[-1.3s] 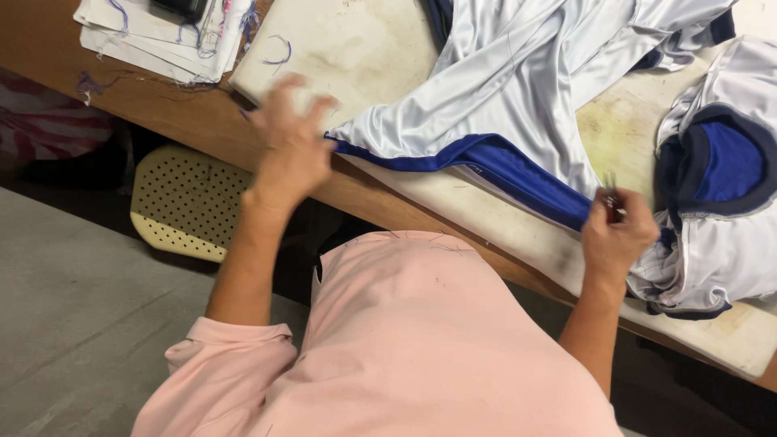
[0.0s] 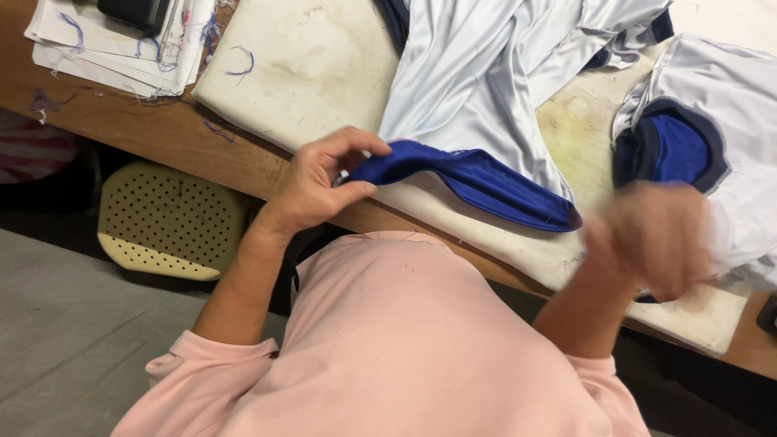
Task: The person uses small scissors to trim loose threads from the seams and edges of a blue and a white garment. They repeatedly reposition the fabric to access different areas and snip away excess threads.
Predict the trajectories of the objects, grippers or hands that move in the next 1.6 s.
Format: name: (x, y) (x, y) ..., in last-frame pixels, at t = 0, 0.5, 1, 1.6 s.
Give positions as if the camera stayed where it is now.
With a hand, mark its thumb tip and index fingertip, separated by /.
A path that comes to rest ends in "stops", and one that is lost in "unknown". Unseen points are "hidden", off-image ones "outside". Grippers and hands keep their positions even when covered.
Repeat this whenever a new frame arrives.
white and blue jersey: (480, 85) (461, 83) (453, 91) (504, 92)
small red thread scissors: hidden (561, 194) (569, 204) (605, 188)
left hand: (373, 190)/(382, 154) (290, 155)/(302, 141) (263, 144)/(272, 128) (441, 164)/(445, 149)
right hand: (662, 273)/(655, 285) (552, 192)/(572, 183) (569, 213)/(575, 204) (469, 197)/(458, 185)

